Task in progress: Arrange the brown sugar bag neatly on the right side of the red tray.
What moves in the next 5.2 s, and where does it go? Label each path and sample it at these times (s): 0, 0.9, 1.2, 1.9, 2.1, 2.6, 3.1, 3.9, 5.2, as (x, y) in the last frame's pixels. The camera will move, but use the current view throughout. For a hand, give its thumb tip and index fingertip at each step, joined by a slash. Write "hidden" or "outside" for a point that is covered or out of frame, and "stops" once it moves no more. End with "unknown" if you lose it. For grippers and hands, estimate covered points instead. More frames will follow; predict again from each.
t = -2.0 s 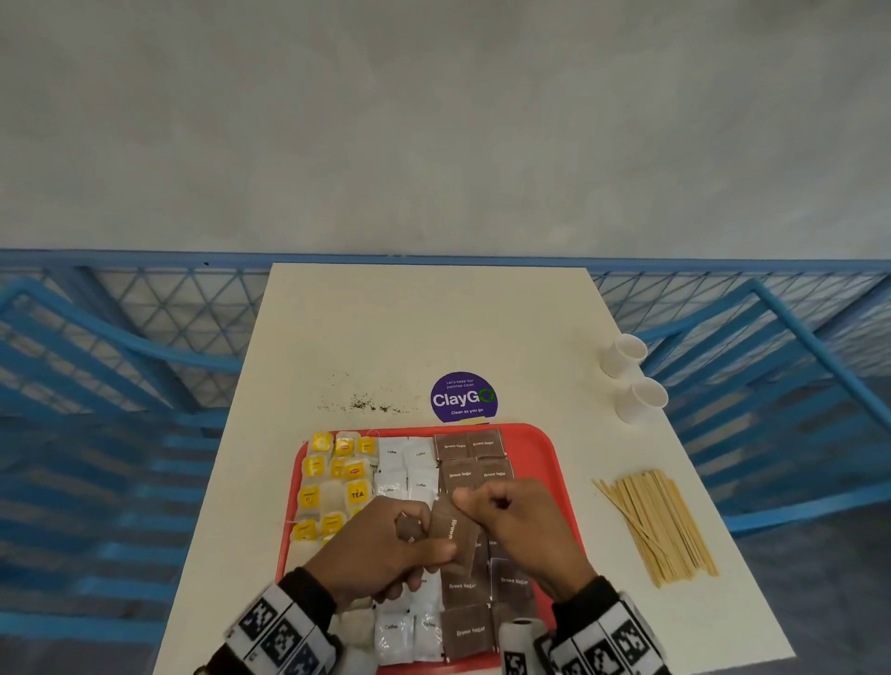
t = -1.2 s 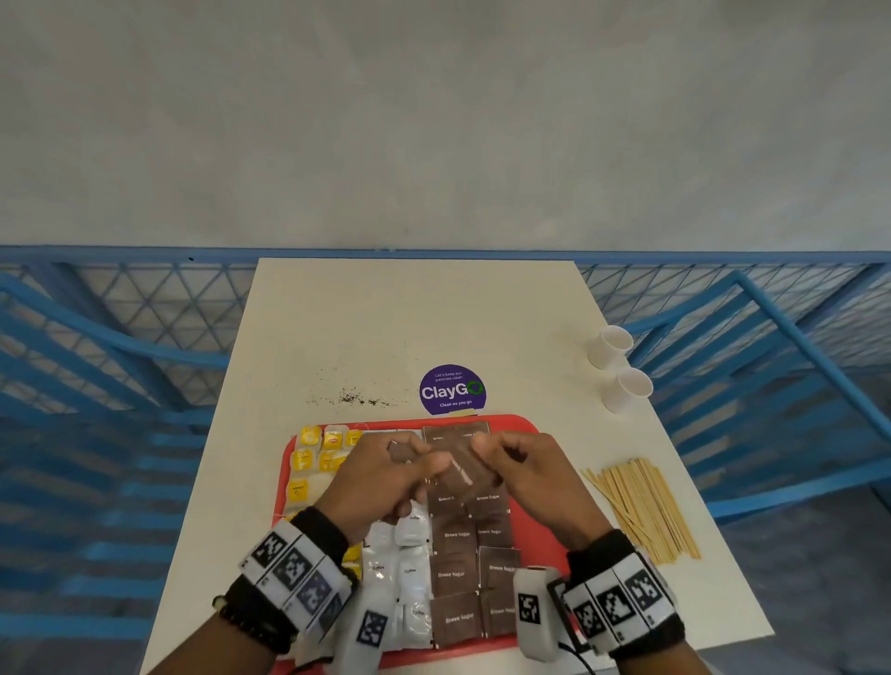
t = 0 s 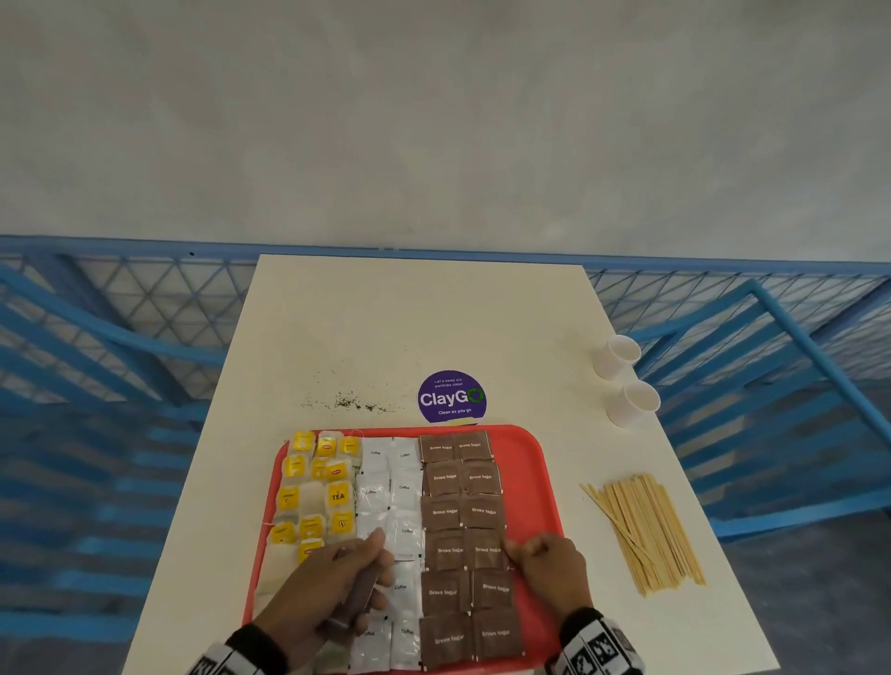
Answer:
brown sugar packet: hidden (415, 558) (429, 556) (417, 520) (420, 506) (452, 557) hidden hidden (445, 555)
brown sugar packet: hidden hidden hidden hidden hidden hidden (381, 590) (417, 553) (443, 594)
left hand: (386, 533)/(391, 568) (421, 586)/(409, 569) (405, 592)/(397, 566) (396, 517)/(392, 538) (398, 510)/(398, 530) (354, 559)/(357, 590) (378, 587)/(394, 562) (412, 560)/(402, 585) (398, 526)/(417, 532)
right hand: (506, 543)/(521, 565) (419, 530)/(430, 540) (434, 526)/(437, 540) (412, 547)/(428, 574) (430, 521)/(437, 541) (464, 557)/(466, 579) (409, 566)/(415, 587) (428, 543)/(430, 554) (422, 575)/(443, 608)

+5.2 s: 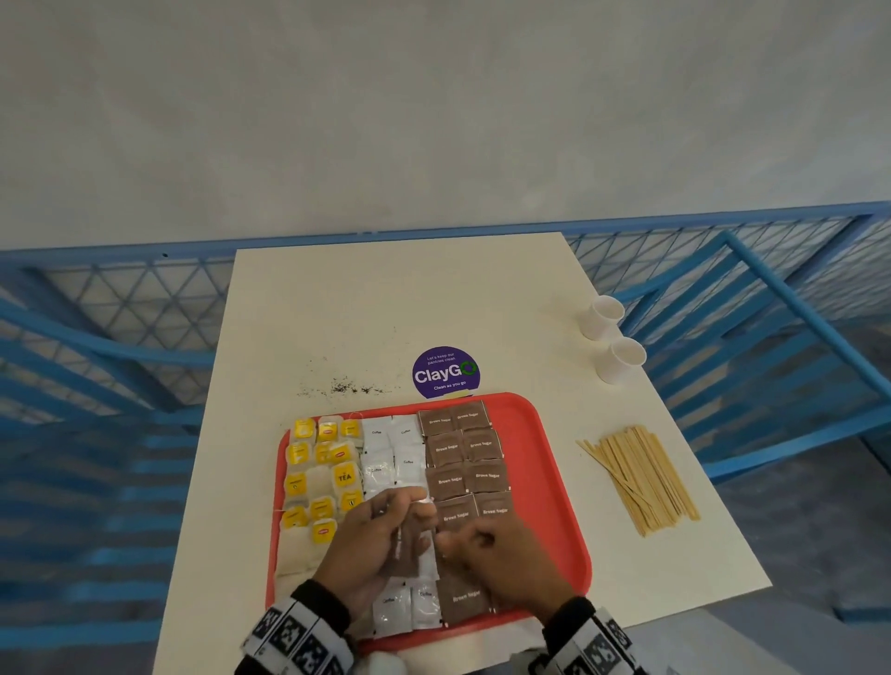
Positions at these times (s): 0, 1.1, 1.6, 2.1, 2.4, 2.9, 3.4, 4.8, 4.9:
brown sugar packet: (402, 544) (425, 517) (440, 489) (462, 555) (458, 556) hidden hidden (460, 557) (460, 557)
brown sugar packet: hidden (383, 531) (380, 543) (376, 554) (374, 560) (404, 549) (422, 495) (503, 548) (503, 548)
left hand: (407, 496)/(426, 500) (408, 484)/(410, 500) (434, 498)/(434, 512) (404, 529)/(406, 555) (386, 512)/(409, 534) (416, 500)/(426, 514) (424, 527)/(417, 531) (434, 566)/(409, 591) (432, 565)/(406, 593)
right hand: (434, 537)/(458, 565) (420, 542)/(432, 546) (452, 488)/(454, 498) (479, 549)/(485, 565) (484, 538)/(497, 548) (402, 546)/(417, 559) (428, 516)/(430, 532) (524, 584)/(527, 589) (523, 584)/(531, 589)

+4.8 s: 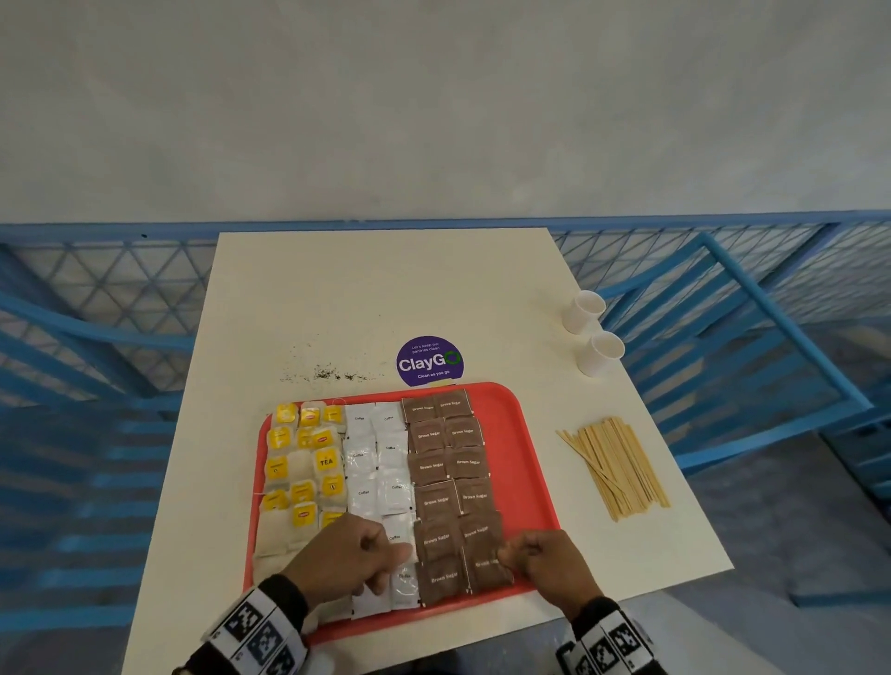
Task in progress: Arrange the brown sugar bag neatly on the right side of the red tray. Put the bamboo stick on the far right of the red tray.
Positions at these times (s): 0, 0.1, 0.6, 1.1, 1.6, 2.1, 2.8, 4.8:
bundle of bamboo sticks: (617, 466) (617, 466) (617, 466) (614, 464) (602, 449) (584, 442) (625, 449) hidden
left hand: (414, 546)/(389, 570) (412, 545)/(386, 572) (487, 498)/(469, 516) (590, 440)/(577, 462) (607, 406)/(590, 445) (593, 436)/(581, 451) (570, 410)/(568, 438) unknown
right hand: (501, 565)/(504, 570) (501, 565)/(507, 570) (553, 539)/(568, 556) (642, 442)/(651, 448) (581, 469)/(609, 456) (581, 454)/(592, 447) (616, 443)/(615, 453) unknown

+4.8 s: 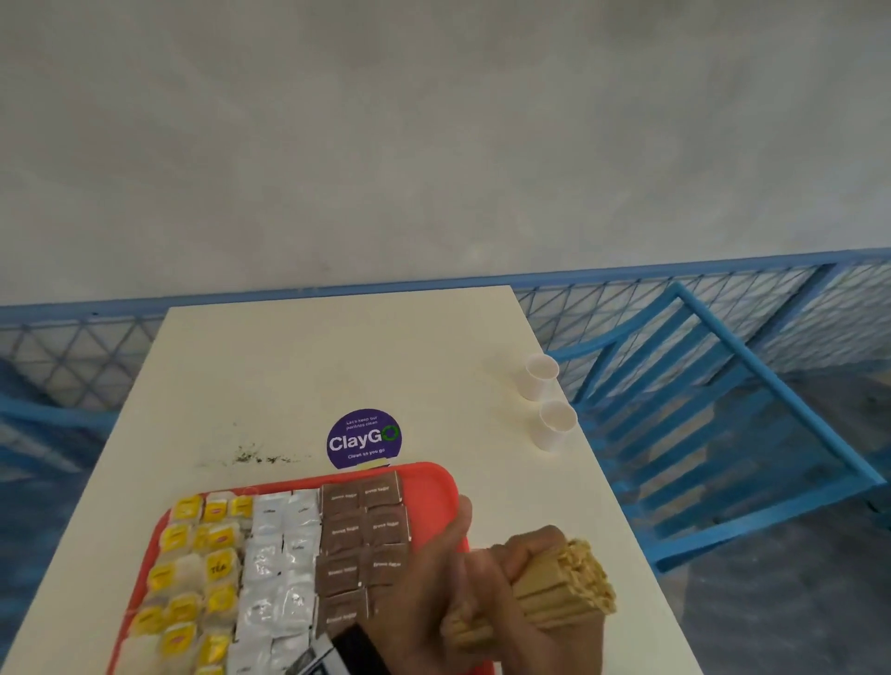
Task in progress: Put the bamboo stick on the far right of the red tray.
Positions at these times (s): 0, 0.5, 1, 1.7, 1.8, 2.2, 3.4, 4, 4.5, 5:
red tray: (290, 592) (290, 592) (290, 592) (290, 592) (290, 592) (290, 592) (290, 592) (290, 592) (290, 592) (292, 535)
bundle of bamboo sticks: hidden hidden (446, 661) (438, 582) (439, 583) (440, 584) (443, 581) (369, 466) stops

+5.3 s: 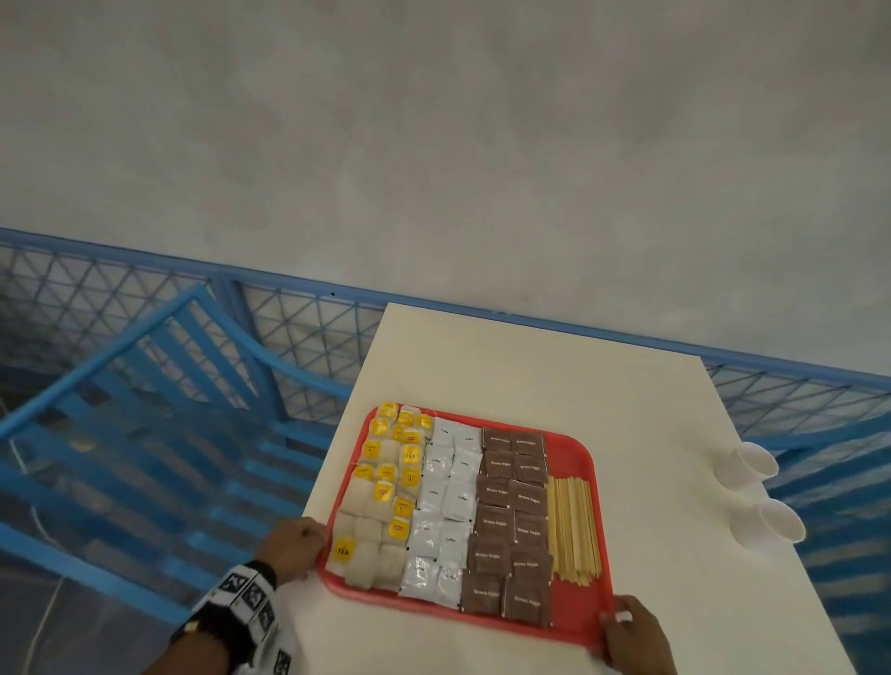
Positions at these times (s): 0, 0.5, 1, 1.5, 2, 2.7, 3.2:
red tray: (469, 519) (469, 502) (463, 491) (465, 492) (445, 490) stops
left hand: (317, 534)/(327, 548) (320, 533)/(328, 540) (323, 529)/(328, 544) (320, 537)/(325, 543) (491, 498)/(458, 515) (708, 497)/(697, 497) unknown
right hand: (604, 619)/(604, 622) (600, 585)/(595, 583) (598, 579)/(594, 573) (603, 579)/(596, 578) (677, 671)/outside (740, 537)/(760, 511) unknown

